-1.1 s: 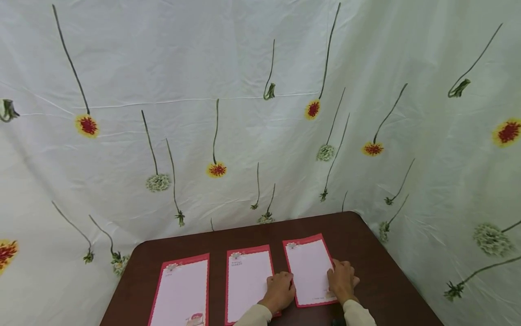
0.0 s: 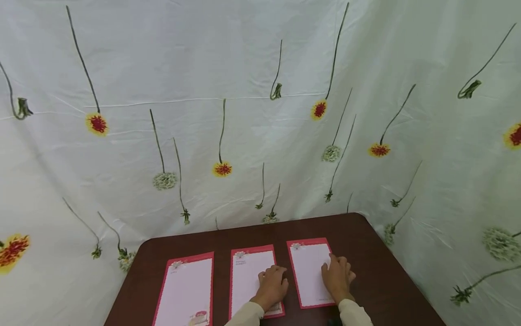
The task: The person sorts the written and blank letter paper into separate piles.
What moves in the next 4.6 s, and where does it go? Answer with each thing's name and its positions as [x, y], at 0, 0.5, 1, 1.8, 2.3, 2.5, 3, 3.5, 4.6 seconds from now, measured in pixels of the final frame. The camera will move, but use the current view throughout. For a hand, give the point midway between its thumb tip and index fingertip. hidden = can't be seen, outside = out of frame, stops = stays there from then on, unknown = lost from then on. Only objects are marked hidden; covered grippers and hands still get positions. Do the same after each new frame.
written red-bordered letter sheet: [255, 281] [255, 281] [255, 281] [255, 281] [255, 283] [255, 283] [254, 281] [243, 276] [202, 285]
left hand: [276, 274] [243, 272] [219, 280] [222, 282] [223, 283] [224, 283] [223, 278] [212, 272] [169, 282]
right hand: [317, 259] [286, 251] [269, 267] [266, 275] [264, 275] [264, 275] [263, 270] [253, 264] [214, 273]

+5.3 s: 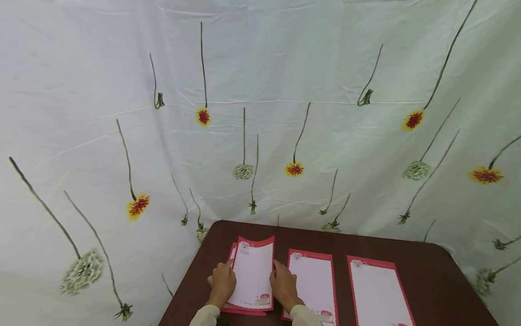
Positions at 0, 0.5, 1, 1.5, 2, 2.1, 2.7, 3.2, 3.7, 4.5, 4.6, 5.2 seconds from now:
left hand: [222, 264] [219, 264] [217, 266] [218, 270] [217, 272] [217, 272] [215, 271] [232, 264] [260, 264] [275, 271] stops
right hand: [262, 265] [258, 267] [256, 271] [257, 273] [258, 276] [258, 276] [258, 274] [277, 260] [312, 261] [327, 276] [326, 278] [322, 281]

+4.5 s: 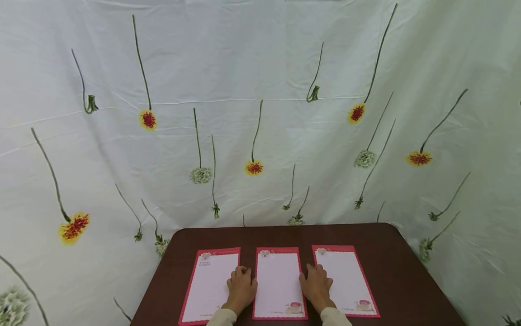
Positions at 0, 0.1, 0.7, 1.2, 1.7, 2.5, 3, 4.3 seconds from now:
blank red-bordered letter sheet: [279, 283] [279, 283] [279, 283] [279, 282] [280, 282] [280, 282] [281, 279] [330, 270]
left hand: [243, 273] [244, 275] [245, 275] [247, 276] [248, 276] [249, 276] [251, 272] [300, 271]
right hand: [294, 269] [293, 271] [290, 275] [288, 275] [289, 273] [287, 275] [288, 269] [341, 262]

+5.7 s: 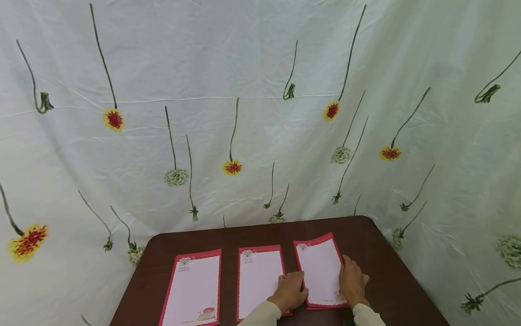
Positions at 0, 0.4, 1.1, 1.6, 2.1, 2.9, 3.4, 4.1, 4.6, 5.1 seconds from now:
left hand: [296, 281] [296, 284] [296, 286] [298, 287] [298, 287] [255, 272] [233, 276] stops
right hand: [332, 260] [333, 263] [332, 267] [333, 270] [332, 267] [292, 255] [278, 263] [275, 272] stops

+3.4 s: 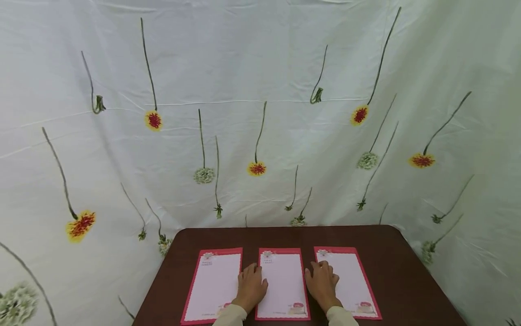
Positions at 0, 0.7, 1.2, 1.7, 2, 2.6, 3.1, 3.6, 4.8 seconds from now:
written red-bordered letter sheet: [282, 283] [282, 283] [282, 283] [282, 282] [283, 280] [274, 274] [255, 272] [236, 275] [216, 282]
left hand: [254, 274] [251, 279] [251, 278] [252, 277] [253, 273] [244, 265] [225, 265] [205, 268] [184, 274]
right hand: [298, 266] [295, 274] [291, 275] [291, 273] [292, 270] [282, 262] [264, 261] [247, 263] [226, 272]

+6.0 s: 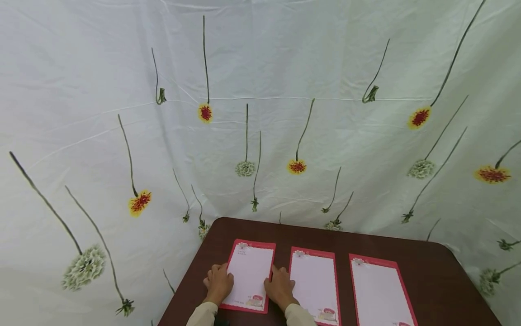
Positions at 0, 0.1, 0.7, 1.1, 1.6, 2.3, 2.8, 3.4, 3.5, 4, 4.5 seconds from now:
left hand: [218, 270] [218, 270] [226, 263] [250, 265] [275, 268] [282, 278] [282, 277] [282, 276] [282, 276] [284, 272] [287, 270]
right hand: [258, 272] [259, 272] [267, 261] [300, 259] [333, 275] [329, 283] [326, 282] [323, 284] [323, 283] [324, 279] [328, 271]

